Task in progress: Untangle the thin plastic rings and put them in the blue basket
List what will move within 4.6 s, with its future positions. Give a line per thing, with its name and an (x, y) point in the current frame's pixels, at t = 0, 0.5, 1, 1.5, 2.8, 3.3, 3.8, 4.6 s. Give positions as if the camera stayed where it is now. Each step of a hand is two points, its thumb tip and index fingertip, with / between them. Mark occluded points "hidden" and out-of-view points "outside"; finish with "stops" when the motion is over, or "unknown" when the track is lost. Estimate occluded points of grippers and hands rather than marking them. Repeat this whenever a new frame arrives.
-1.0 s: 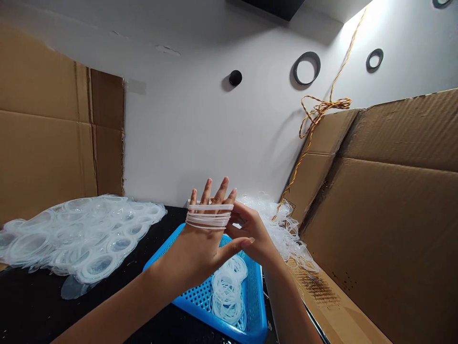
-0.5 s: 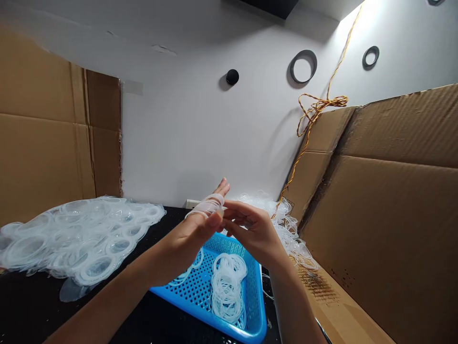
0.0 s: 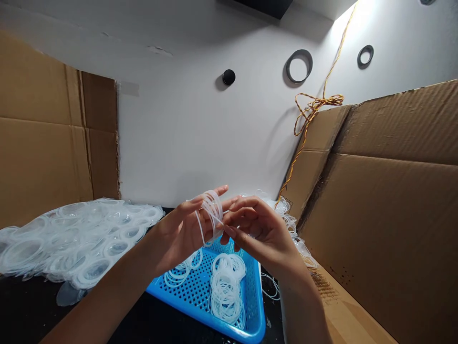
bunch of thin translucent plastic rings: (210, 217) (207, 216) (206, 212) (210, 239) (185, 251) hidden hidden hidden
bunch of thin translucent plastic rings: hidden hidden hidden hidden hidden hidden (229, 289) (240, 256)
left hand: (203, 193)/(231, 187) (201, 199)/(229, 185) (196, 186)/(225, 179) (216, 262)/(266, 275) (203, 237)/(200, 239) (229, 288)/(239, 271) (224, 282)/(231, 288) (247, 248)/(246, 239)
right hand: (224, 232)/(230, 214) (219, 232)/(219, 225) (232, 214)/(238, 213) (217, 287)/(197, 259) (268, 223)/(257, 203) (274, 237)/(259, 210) (270, 238)/(255, 212) (250, 248)/(235, 213)

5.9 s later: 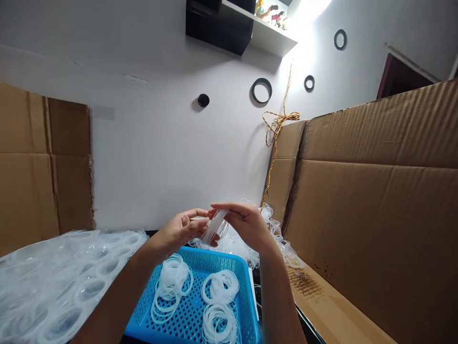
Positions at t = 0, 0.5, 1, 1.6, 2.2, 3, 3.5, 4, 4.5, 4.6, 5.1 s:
bunch of thin translucent plastic rings: (216, 226) (205, 242) (204, 250) (211, 248) (214, 232) (210, 235) (213, 241) (218, 245) (215, 254) (214, 252) (218, 251)
left hand: (210, 219)/(214, 221) (208, 243)/(217, 242) (211, 245)/(211, 260) (218, 248)/(223, 259) (204, 219)/(206, 225) (214, 238)/(220, 226) (219, 248)/(225, 232) (222, 243)/(231, 253) (222, 240)/(222, 271) (222, 242)/(220, 270) (211, 233)/(226, 249)
right hand: (221, 213)/(209, 207) (209, 230)/(195, 229) (206, 235)/(189, 231) (211, 232)/(192, 226) (225, 220)/(209, 214) (217, 248)/(201, 226) (211, 234)/(199, 233) (213, 228)/(196, 222) (208, 240)/(193, 232) (210, 238)/(194, 231) (222, 235)/(209, 229)

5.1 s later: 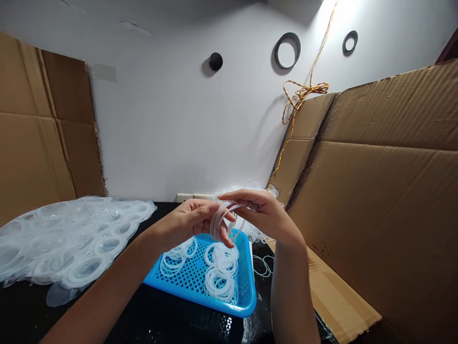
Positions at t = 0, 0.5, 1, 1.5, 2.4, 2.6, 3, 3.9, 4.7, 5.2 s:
bunch of thin translucent plastic rings: (226, 221) (217, 206) (210, 194) (209, 192) (205, 195) (206, 197) (205, 196) (199, 192) (215, 222) (218, 230)
left hand: (220, 203)/(235, 220) (219, 201)/(230, 189) (204, 177)/(223, 175) (207, 185)/(223, 180) (209, 186)/(218, 176) (213, 187)/(220, 176) (210, 185)/(217, 175) (191, 172)/(209, 166) (225, 261)/(247, 251) (226, 235)/(238, 257)
right hand: (230, 207)/(217, 201) (215, 219)/(212, 224) (219, 198)/(213, 187) (206, 210)/(207, 211) (207, 211)/(204, 216) (207, 211)/(207, 217) (210, 209)/(201, 210) (220, 193)/(211, 194) (213, 206)/(203, 201) (210, 213)/(198, 205)

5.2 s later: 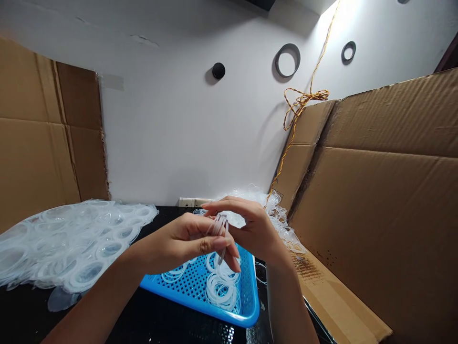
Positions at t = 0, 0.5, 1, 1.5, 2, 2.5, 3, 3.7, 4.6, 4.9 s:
bunch of thin translucent plastic rings: (221, 236) (227, 231) (229, 232) (225, 237) (222, 237) (223, 229) (226, 219) (238, 250) (180, 243) hidden
left hand: (229, 241)/(241, 264) (232, 238)/(245, 250) (226, 244)/(239, 255) (226, 254)/(243, 251) (226, 253)/(242, 228) (226, 255)/(243, 215) (211, 217)/(243, 202) (219, 288)/(244, 304) (187, 230)/(183, 233) (208, 253)/(210, 252)
right hand: (213, 219)/(201, 210) (220, 211)/(206, 199) (225, 213)/(208, 197) (221, 218)/(201, 206) (218, 219)/(199, 212) (217, 218)/(223, 236) (218, 224)/(215, 237) (229, 214)/(231, 186) (218, 224)/(213, 212) (222, 224)/(216, 211)

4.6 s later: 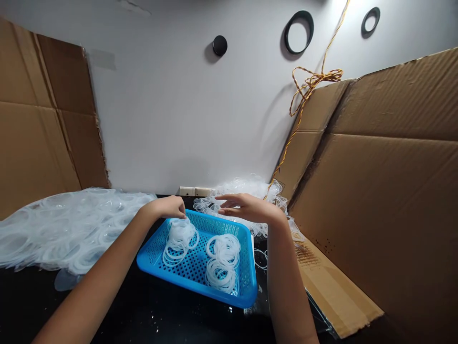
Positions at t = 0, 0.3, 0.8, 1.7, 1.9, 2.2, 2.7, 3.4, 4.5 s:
bunch of thin translucent plastic rings: hidden hidden (225, 262) (234, 237) (225, 216) (216, 210) (221, 204) (228, 208) (234, 218)
left hand: (187, 217)/(183, 220) (208, 239)/(211, 239) (226, 273)/(227, 262) (241, 230)/(242, 225) (230, 210)/(232, 202) (221, 204)/(222, 194) (224, 200)/(230, 210) (232, 214)/(236, 216) (226, 200)/(236, 222)
right hand: (219, 212)/(213, 200) (222, 212)/(216, 199) (225, 211)/(217, 199) (232, 209)/(221, 193) (228, 215)/(219, 187) (217, 206)/(208, 200) (223, 191)/(205, 174) (218, 200)/(205, 181) (231, 207)/(222, 202)

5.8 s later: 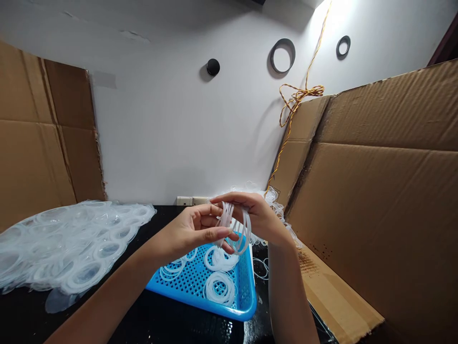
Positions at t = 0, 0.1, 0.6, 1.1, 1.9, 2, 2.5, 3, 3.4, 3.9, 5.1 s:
bunch of thin translucent plastic rings: (234, 227) (231, 222) (223, 223) (201, 209) (204, 202) (204, 202) (200, 201) (199, 203) (197, 204) (194, 203) (205, 213)
left hand: (233, 230)/(235, 224) (235, 230)/(236, 226) (235, 231)/(233, 238) (214, 203)/(217, 207) (200, 184)/(219, 184) (200, 184)/(220, 183) (204, 194)/(215, 185) (201, 196)/(214, 183) (202, 198)/(215, 185) (194, 191)/(210, 179) (199, 192)/(221, 191)
right hand: (221, 212)/(210, 206) (221, 211)/(209, 204) (224, 218)/(204, 206) (236, 217)/(221, 215) (219, 193)/(214, 195) (210, 203)/(207, 204) (202, 221)/(200, 221) (204, 220)/(203, 224) (199, 223)/(197, 225) (197, 228)/(196, 228) (203, 242)/(198, 245)

